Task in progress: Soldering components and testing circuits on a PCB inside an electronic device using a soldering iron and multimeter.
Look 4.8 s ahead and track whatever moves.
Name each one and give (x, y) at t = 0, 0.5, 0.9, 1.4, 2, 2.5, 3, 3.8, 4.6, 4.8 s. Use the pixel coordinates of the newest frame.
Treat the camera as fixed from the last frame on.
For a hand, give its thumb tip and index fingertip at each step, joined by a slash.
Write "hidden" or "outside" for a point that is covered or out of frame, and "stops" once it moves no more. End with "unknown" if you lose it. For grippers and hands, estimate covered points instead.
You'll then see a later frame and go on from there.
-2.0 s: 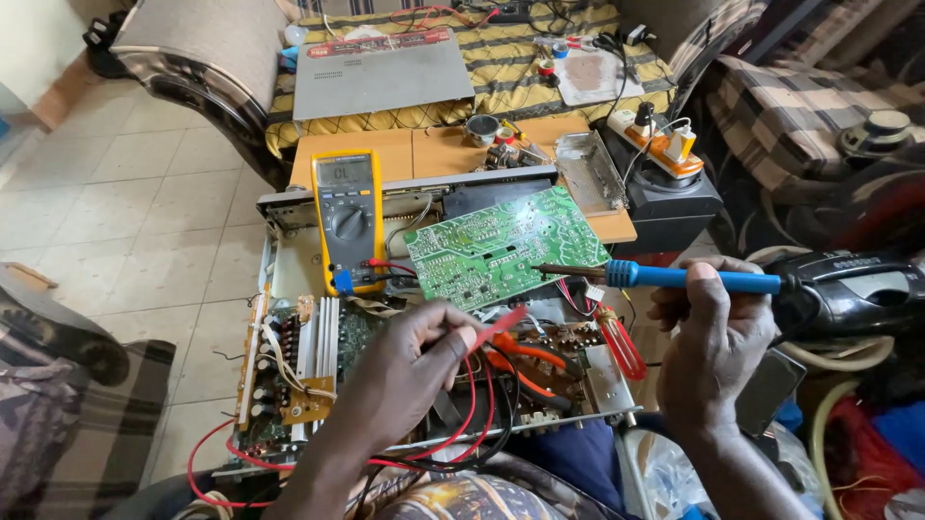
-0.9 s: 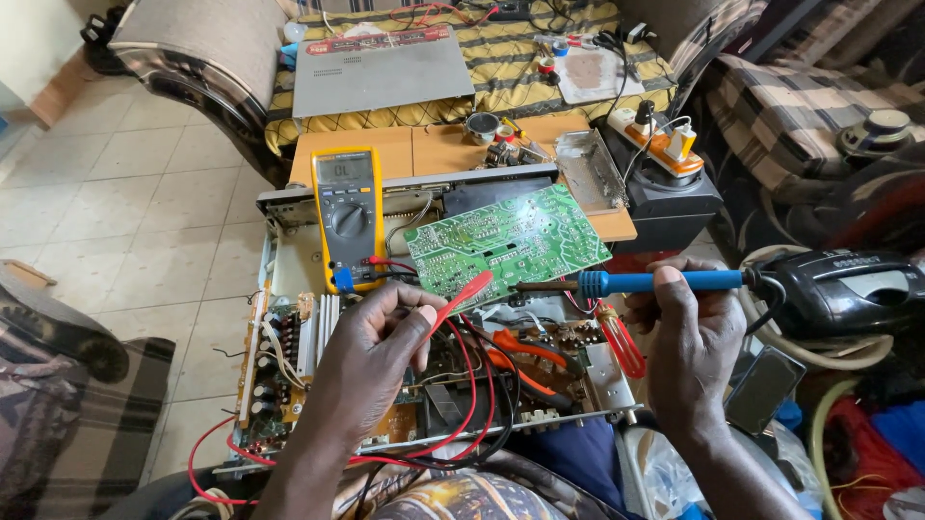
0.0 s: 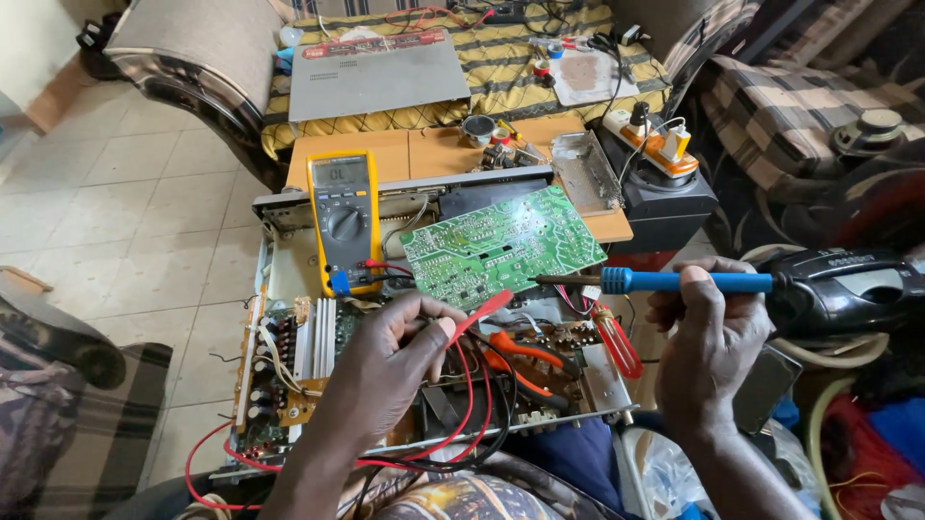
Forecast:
blue soldering iron: (659, 282) (643, 280) (642, 280) (677, 276) (642, 279) (640, 280) (682, 269) (663, 277) (616, 276) (616, 277)
red toothbrush: (468, 322) (464, 302) (463, 302) (493, 333) (453, 301) (458, 302) (487, 309) (440, 272) (440, 283) (441, 285)
left hand: (452, 330)/(465, 331) (451, 305)/(466, 307) (452, 301)/(467, 304) (487, 321)/(503, 340) (439, 303)/(457, 305) (447, 300)/(463, 305) (479, 305)/(494, 310) (452, 310)/(426, 285) (425, 300)/(441, 301) (427, 303)/(442, 288)
right hand: (695, 273)/(687, 274) (677, 270)/(674, 272) (675, 268)/(670, 269) (720, 273)/(714, 275) (673, 267)/(671, 272) (672, 266)/(669, 269) (723, 267)/(720, 273) (699, 269)/(694, 271) (647, 265)/(640, 258) (643, 266)/(636, 261)

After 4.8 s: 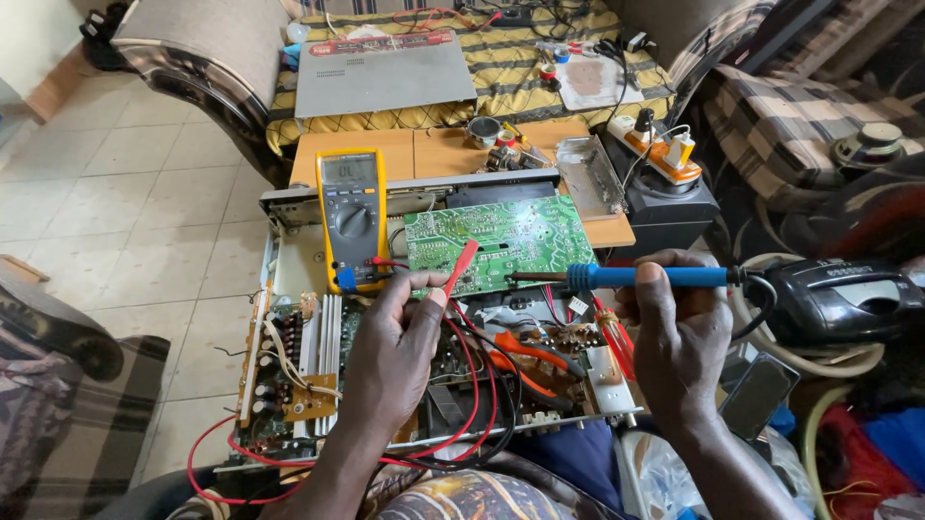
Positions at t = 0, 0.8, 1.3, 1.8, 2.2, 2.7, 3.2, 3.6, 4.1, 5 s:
blue soldering iron: (624, 277) (666, 278) (630, 285) (625, 285) (656, 278) (630, 289) (624, 289) (664, 279) (637, 286) (625, 289)
red toothbrush: (451, 282) (485, 329) (444, 297) (448, 298) (490, 334) (443, 292) (446, 295) (494, 342) (473, 339) (453, 329)
left hand: (436, 299)/(451, 285) (472, 329)/(493, 335) (426, 305)/(451, 292) (432, 304)/(456, 295) (479, 339)/(495, 337) (429, 300)/(448, 284) (433, 303)/(454, 287) (482, 335)/(505, 341) (460, 338)/(479, 338) (437, 329)/(460, 330)
right hand: (653, 268)/(644, 263) (704, 270)/(700, 274) (657, 274)/(654, 278) (652, 276)/(651, 278) (695, 273)/(690, 276) (656, 280)/(654, 279) (649, 280)/(648, 281) (704, 274)/(699, 277) (670, 277)/(665, 280) (653, 280)/(651, 282)

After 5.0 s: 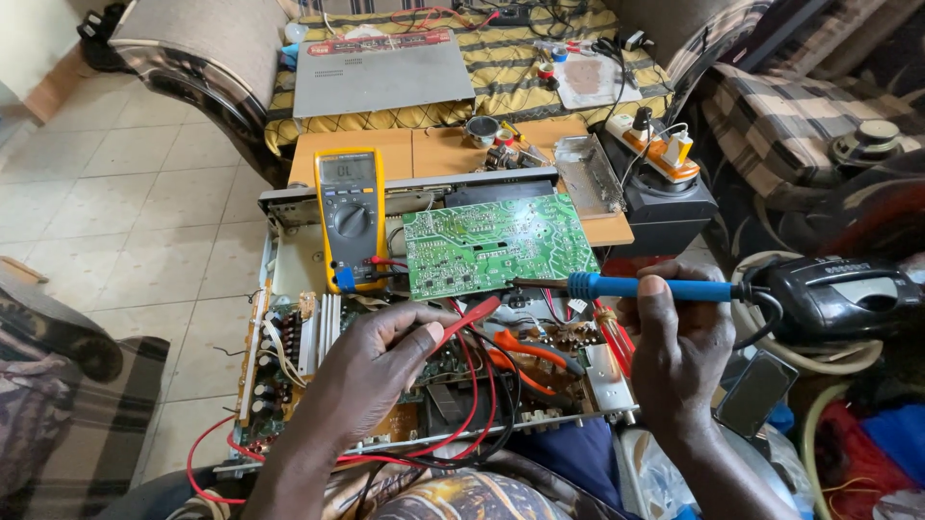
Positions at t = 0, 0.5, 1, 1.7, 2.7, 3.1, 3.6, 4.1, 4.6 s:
blue soldering iron: (626, 287) (627, 288) (662, 280) (626, 289) (597, 286) (598, 287) (597, 289) (654, 277) (671, 267)
red toothbrush: (454, 328) (452, 299) (492, 354) (453, 332) (429, 301) (431, 299) (436, 298) (488, 345) (456, 331)
left hand: (438, 328)/(461, 329) (440, 305)/(462, 299) (480, 350)/(496, 347) (436, 335)/(461, 333) (412, 308)/(437, 299) (416, 305)/(439, 294) (422, 300)/(447, 295) (479, 349)/(498, 341) (439, 334)/(463, 330)
right hand: (654, 278)/(651, 280) (655, 276)/(649, 279) (699, 275)/(695, 279) (656, 281)/(652, 280) (615, 279)/(616, 281) (612, 281)/(618, 284) (612, 287)/(616, 284) (694, 275)/(697, 279) (711, 260)/(708, 273)

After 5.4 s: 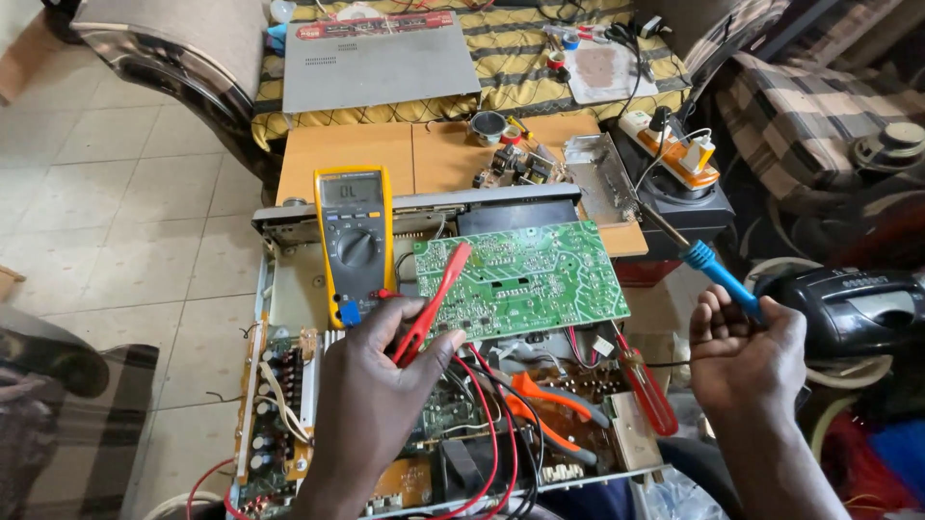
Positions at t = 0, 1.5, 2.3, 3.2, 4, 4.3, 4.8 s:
blue soldering iron: (708, 263) (607, 183) (611, 189) (618, 198) stops
red toothbrush: (434, 303) (440, 298) (441, 298) (423, 289) (441, 403) (421, 387) (482, 247)
left hand: (458, 338)/(431, 320) (460, 311)/(443, 297) (460, 310)/(444, 294) (446, 311)/(447, 317) (446, 370)/(504, 365) (430, 371)/(480, 367) (524, 263)/(461, 281)
right hand: (766, 301)/(732, 292) (633, 211)/(613, 198) (612, 209)/(587, 213) (644, 188)/(644, 190) (465, 491)/(461, 451) (517, 426)/(515, 406) (559, 359)/(535, 353)

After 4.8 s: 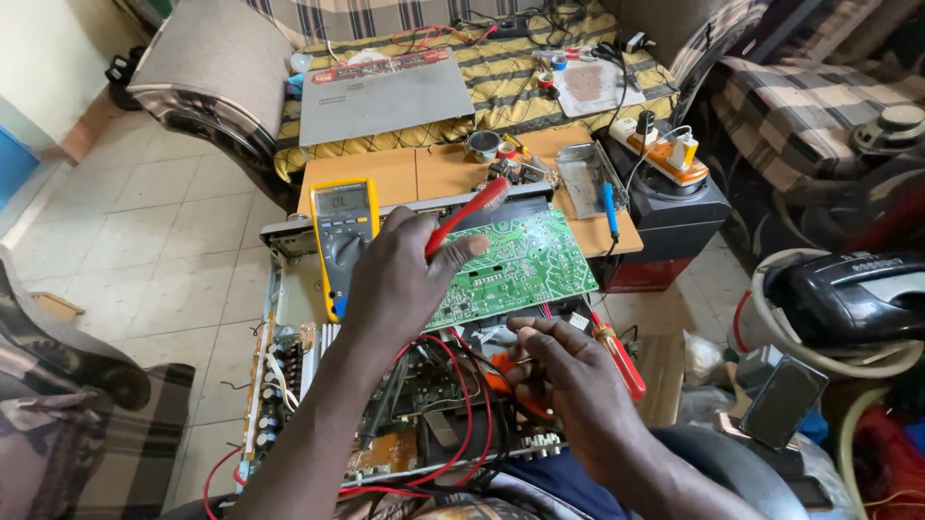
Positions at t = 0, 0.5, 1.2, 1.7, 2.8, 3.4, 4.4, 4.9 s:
red toothbrush: (445, 228) (497, 267) (440, 206) hidden (397, 270) (402, 278) (415, 282) (421, 281)
green and tan circuit board: (506, 266) (516, 258) (442, 252) (441, 301) (444, 312) (448, 314) (460, 305) (467, 305)
small dark capacitor: hidden hidden (562, 293) (491, 350) (490, 349) (453, 333) (448, 304) (453, 299)
left hand: (479, 238)/(432, 262) (522, 327)/(507, 201) (442, 243)/(459, 221) (384, 281)/(465, 281) (376, 309)/(486, 293) (467, 392)/(394, 311) (411, 320)/(494, 305) (413, 315)/(495, 286)
right hand: (526, 330)/(507, 328) (584, 308)/(550, 295) (576, 304)/(560, 276) (505, 364)/(498, 342) (501, 367)/(500, 340) (464, 352)/(460, 331) (468, 319)/(460, 305) (470, 313)/(465, 301)

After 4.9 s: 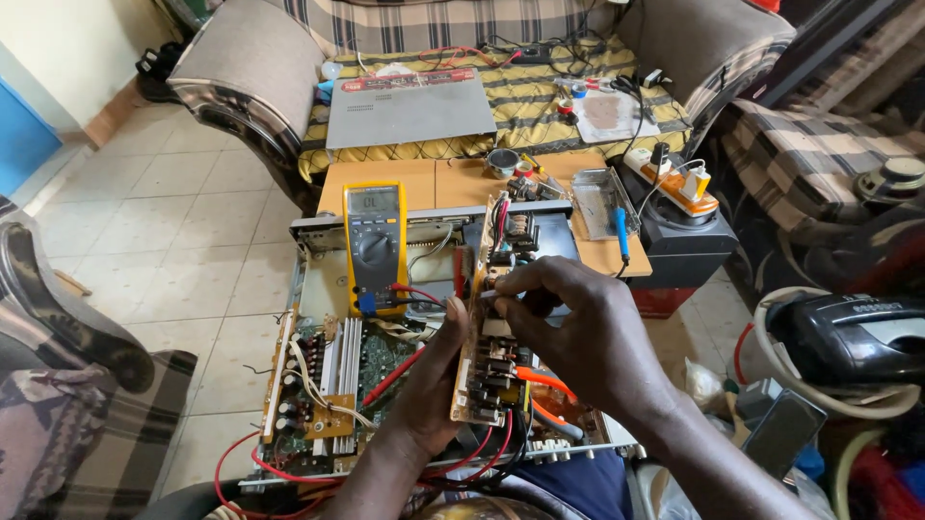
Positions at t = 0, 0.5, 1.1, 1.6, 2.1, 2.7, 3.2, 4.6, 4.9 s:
small dark capacitor: (488, 293) (492, 293) (492, 290) (497, 286) (512, 275) (526, 276) (502, 295) (495, 289) (493, 289)
left hand: (454, 303)/(525, 286) (455, 302)/(521, 288) (457, 300)/(522, 284) (463, 296)/(526, 293) (467, 292)/(524, 282) (460, 295)/(528, 291) (463, 296)/(521, 288) (467, 297)/(527, 311) (464, 296)/(533, 295)
right hand: (503, 307)/(500, 295) (503, 307)/(503, 296) (505, 303)/(502, 293) (513, 300)/(511, 294) (525, 279)/(511, 263) (536, 289)/(548, 275) (514, 310)/(511, 294) (505, 301)/(502, 290) (508, 302)/(501, 292)

